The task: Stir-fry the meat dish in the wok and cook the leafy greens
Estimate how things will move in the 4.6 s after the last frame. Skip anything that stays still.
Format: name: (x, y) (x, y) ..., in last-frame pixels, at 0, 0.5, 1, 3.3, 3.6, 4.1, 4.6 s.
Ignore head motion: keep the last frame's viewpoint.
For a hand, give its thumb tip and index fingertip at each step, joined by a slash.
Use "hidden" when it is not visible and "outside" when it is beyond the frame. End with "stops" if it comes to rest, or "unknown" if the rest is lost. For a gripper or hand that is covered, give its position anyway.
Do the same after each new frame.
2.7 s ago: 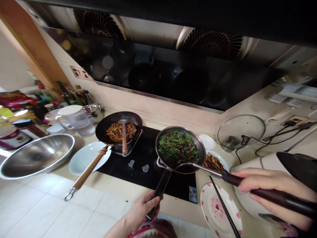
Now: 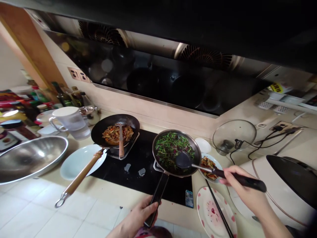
black-handled spatula: (218, 173) (192, 163) (205, 154) hidden (196, 180) (203, 187) (199, 170)
right hand: (218, 168)/(219, 172) (201, 166)/(200, 167) (209, 153)/(208, 152) unknown

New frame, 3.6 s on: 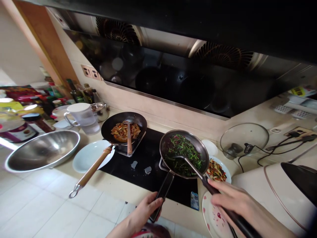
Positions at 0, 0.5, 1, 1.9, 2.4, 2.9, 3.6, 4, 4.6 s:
black-handled spatula: (207, 183) (214, 192) (210, 173) (215, 153) (218, 146) (201, 147) (207, 183) (212, 170) (206, 184)
left hand: (164, 195)/(162, 201) (164, 197)/(161, 203) (165, 199)/(162, 207) (167, 203)/(168, 203) (167, 202)/(168, 202) (168, 202)/(168, 205) (168, 203)/(166, 208) stops
right hand: (214, 201)/(206, 203) (229, 207)/(219, 199) (225, 188)/(217, 187) (220, 138)/(221, 141) (217, 132)/(218, 133) (202, 157)/(196, 156) (215, 206)/(207, 210) (214, 182)/(205, 179) (210, 201)/(203, 202)

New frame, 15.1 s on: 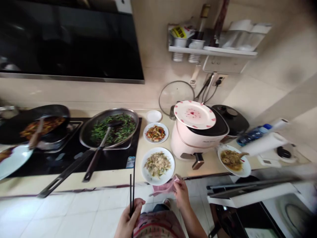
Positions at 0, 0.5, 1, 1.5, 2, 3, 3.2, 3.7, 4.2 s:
pair of black chopsticks: (132, 195) (153, 177) (171, 178) (185, 179) (169, 174) (176, 182) (180, 180) (179, 173) (183, 179)
pink cloth: (200, 190) (213, 170) stops
left hand: (143, 203)/(144, 204) (162, 189)/(162, 188) (172, 172)/(173, 176) (155, 193)/(154, 196) (146, 177)/(145, 183) (151, 175)/(146, 180) stops

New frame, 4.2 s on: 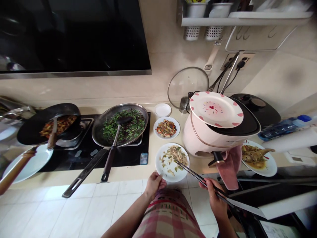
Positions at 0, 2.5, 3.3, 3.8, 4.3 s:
pair of black chopsticks: (200, 179) (180, 196) (193, 191) (198, 186) (196, 166)
white dish of colorful stir-fry: (166, 128) (156, 169) (159, 167) (161, 166) (162, 165)
left hand: (164, 171)/(160, 177) (147, 178)/(140, 169) (149, 175)/(141, 165) (152, 172)/(144, 164) (151, 171)/(144, 162)
right hand: (205, 180)/(203, 180) (185, 198)/(181, 193) (197, 190)/(191, 187) (200, 186)/(195, 184) (201, 165)/(194, 165)

